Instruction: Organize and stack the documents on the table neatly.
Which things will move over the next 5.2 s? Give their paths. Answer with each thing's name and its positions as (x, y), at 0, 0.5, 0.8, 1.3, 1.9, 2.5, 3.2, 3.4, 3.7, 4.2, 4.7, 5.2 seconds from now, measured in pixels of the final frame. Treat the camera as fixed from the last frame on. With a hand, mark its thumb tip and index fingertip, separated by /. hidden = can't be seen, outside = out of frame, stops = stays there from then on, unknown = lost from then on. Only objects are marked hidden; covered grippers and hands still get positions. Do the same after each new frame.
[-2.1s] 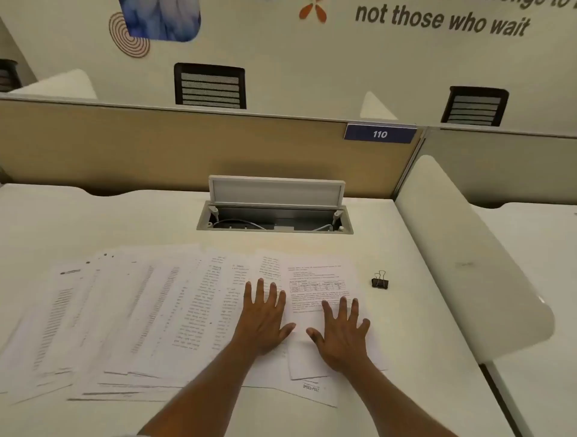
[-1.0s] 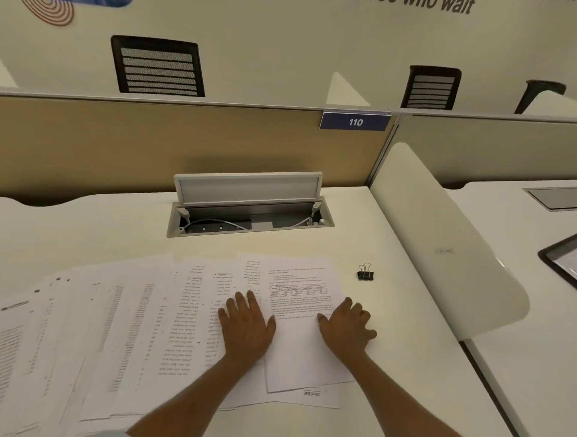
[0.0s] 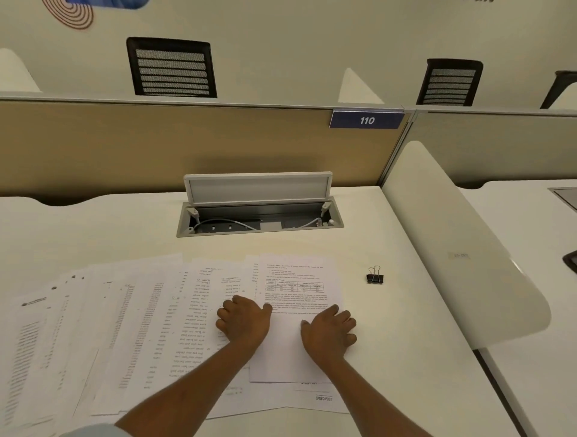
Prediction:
stack of printed paper documents: (293, 317) (285, 316) (281, 317) (284, 310) (267, 329) (250, 331) (228, 330) (227, 331) (212, 331) (199, 331) (192, 329) (182, 333)
left hand: (266, 303)/(240, 307) (269, 300)/(242, 300) (261, 305)/(251, 295) (261, 305)/(258, 288) (233, 311)/(225, 306) (217, 309)/(204, 282) (196, 305)/(193, 297) (199, 308)/(189, 288) (181, 308)/(179, 296) (170, 306)/(165, 292) (163, 314)/(158, 301) (151, 313)/(141, 302)
right hand: (304, 321)/(332, 316) (300, 317)/(328, 315) (304, 315)/(328, 315) (310, 302)/(323, 293) (304, 315)/(301, 311) (283, 314)/(286, 300) (261, 314)/(267, 306) (253, 315)/(262, 306) (252, 315)/(255, 308) (241, 318)/(247, 311) (225, 315)/(227, 304) (219, 317)/(224, 310)

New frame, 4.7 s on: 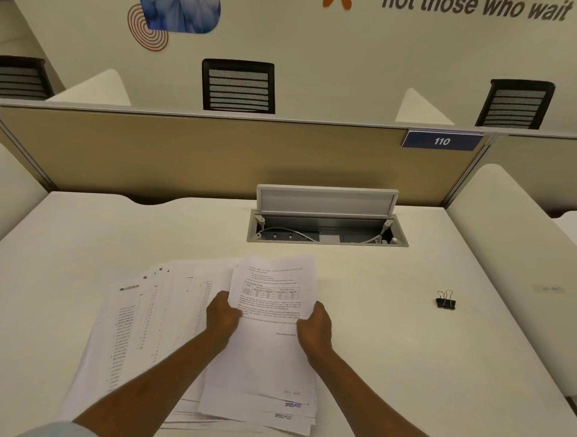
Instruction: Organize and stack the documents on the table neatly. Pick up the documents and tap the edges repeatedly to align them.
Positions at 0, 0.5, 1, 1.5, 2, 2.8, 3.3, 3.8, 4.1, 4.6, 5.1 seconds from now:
stack of printed paper documents: (267, 332) (256, 334) (253, 333) (260, 331) (312, 291) (359, 297) (365, 301) (367, 301) (368, 301) (364, 295) (358, 293)
left hand: (239, 313)/(236, 301) (228, 311)/(219, 299) (234, 313)/(216, 294) (240, 312)/(237, 292) (283, 285)/(281, 261) (328, 293)/(329, 280) (339, 243)/(321, 244) (331, 224)/(319, 231) (319, 229)/(327, 238) (346, 295)/(336, 275) (337, 296)/(329, 279)
right hand: (299, 322)/(300, 311) (292, 323)/(296, 316) (281, 323)/(290, 314) (289, 316)/(292, 306) (346, 285)/(348, 278) (389, 313)/(403, 306) (389, 321)/(396, 314) (390, 319)/(395, 310) (388, 317)/(392, 304) (388, 315)/(393, 298) (387, 309)/(391, 299)

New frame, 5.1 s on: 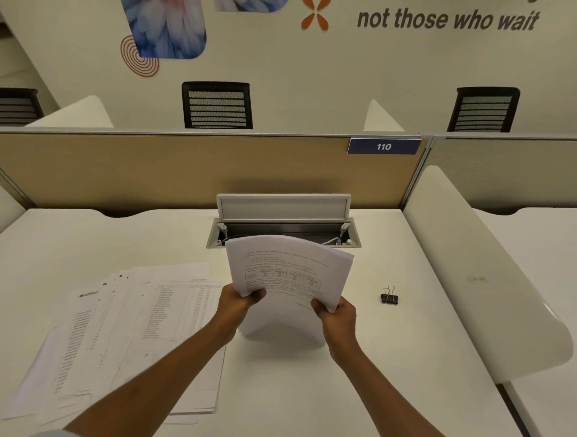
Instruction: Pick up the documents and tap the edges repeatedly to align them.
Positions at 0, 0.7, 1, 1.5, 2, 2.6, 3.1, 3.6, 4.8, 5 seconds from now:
stack of printed paper documents: (286, 288) (247, 302) (200, 323) (180, 336) (182, 339) (178, 337) (181, 337) (170, 327) (158, 319) (159, 324)
left hand: (266, 291)/(261, 276) (225, 297)/(219, 285) (179, 314)/(174, 302) (150, 320)/(146, 325) (155, 320)/(152, 315) (154, 319)/(148, 308) (160, 328)/(161, 313) (148, 324)/(156, 305) (139, 304)/(133, 296) (137, 310)/(126, 303)
right hand: (312, 302)/(315, 292) (274, 296)/(277, 289) (228, 315)/(229, 308) (214, 330)/(216, 330) (209, 337)/(209, 334) (207, 331)/(212, 318) (208, 323)/(219, 318) (198, 310)/(207, 300) (184, 304)/(190, 292) (183, 307)/(184, 298)

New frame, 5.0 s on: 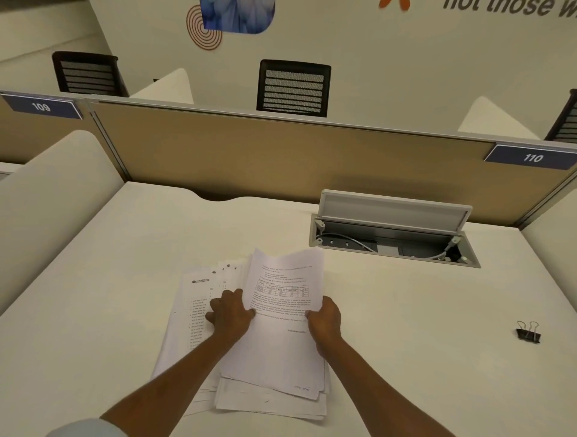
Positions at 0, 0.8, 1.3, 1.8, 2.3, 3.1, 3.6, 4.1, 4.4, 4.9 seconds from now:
stack of printed paper documents: (279, 326) (272, 327) (268, 324) (263, 328) (257, 331) (301, 299) (328, 313) (357, 298) (361, 301) (368, 311)
left hand: (254, 307)/(240, 297) (253, 308)/(236, 295) (245, 311)/(239, 296) (239, 309)/(225, 301) (234, 308)/(214, 291) (275, 298)/(274, 277) (302, 314)/(299, 281) (322, 298)/(325, 275) (334, 302)/(329, 277) (341, 253)/(325, 255)
right hand: (306, 313)/(307, 303) (303, 317)/(303, 304) (297, 311)/(306, 293) (291, 308)/(296, 299) (286, 318)/(293, 299) (329, 301)/(336, 287) (361, 317)/(377, 284) (390, 315)/(396, 297) (396, 320)/(402, 305) (397, 317)/(397, 300)

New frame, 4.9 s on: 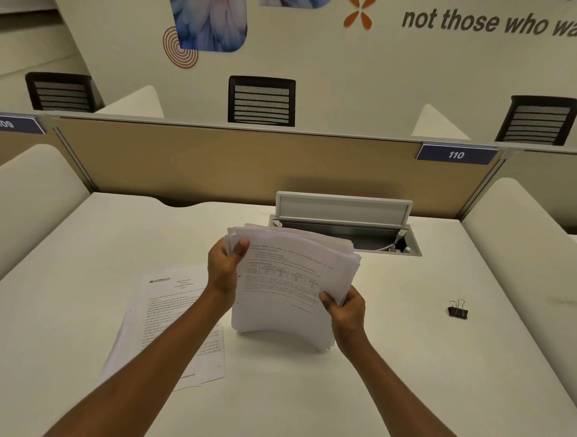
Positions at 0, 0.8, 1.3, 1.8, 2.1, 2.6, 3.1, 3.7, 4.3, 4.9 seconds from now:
stack of printed paper documents: (288, 288) (292, 288) (290, 287) (289, 283) (290, 282) (288, 288) (287, 290) (258, 294) (205, 314) (184, 327)
left hand: (252, 235)/(251, 242) (252, 217)/(229, 226) (238, 214)/(235, 220) (271, 269)/(268, 253) (276, 271)/(270, 254) (270, 287)/(264, 270) (268, 287)/(263, 275) (238, 284)/(233, 273) (167, 300)/(171, 300) (154, 307)/(150, 311)
right hand: (319, 294)/(323, 281) (317, 294)/(323, 279) (316, 294)/(320, 280) (317, 293)/(317, 281) (317, 288)/(319, 276) (312, 298)/(317, 287) (312, 304)/(315, 293) (283, 288)/(288, 278) (227, 305)/(232, 297) (207, 317)/(214, 309)

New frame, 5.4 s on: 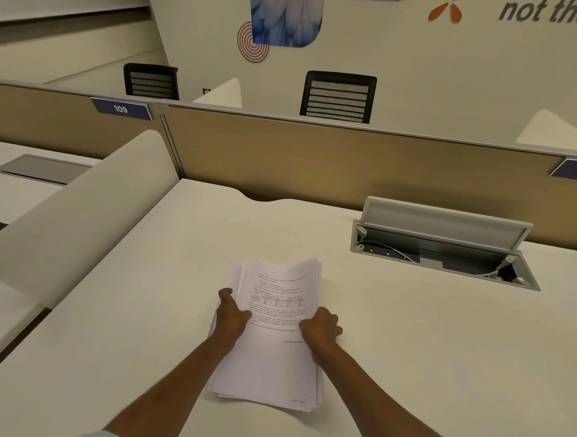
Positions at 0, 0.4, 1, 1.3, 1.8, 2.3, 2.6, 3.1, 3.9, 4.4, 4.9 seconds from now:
stack of printed paper documents: (272, 332) (264, 319) (257, 319) (254, 320) (295, 296) (408, 303) (433, 318) (449, 322) (443, 320) (432, 313) (428, 314)
left hand: (249, 314)/(234, 292) (241, 304)/(237, 291) (227, 300)/(225, 294) (237, 303)/(219, 291) (273, 291)/(275, 273) (379, 303)/(376, 271) (411, 309)/(395, 284) (425, 240)/(372, 239) (407, 235)/(376, 239) (425, 302)/(399, 277) (413, 308)/(394, 288)
right hand: (305, 323)/(309, 317) (295, 311)/(297, 304) (292, 316)/(298, 306) (285, 317)/(296, 303) (323, 304)/(327, 289) (443, 324)/(453, 306) (459, 349)/(465, 325) (461, 349)/(464, 321) (459, 347)/(461, 318) (458, 340)/(458, 316) (458, 344)/(458, 325)

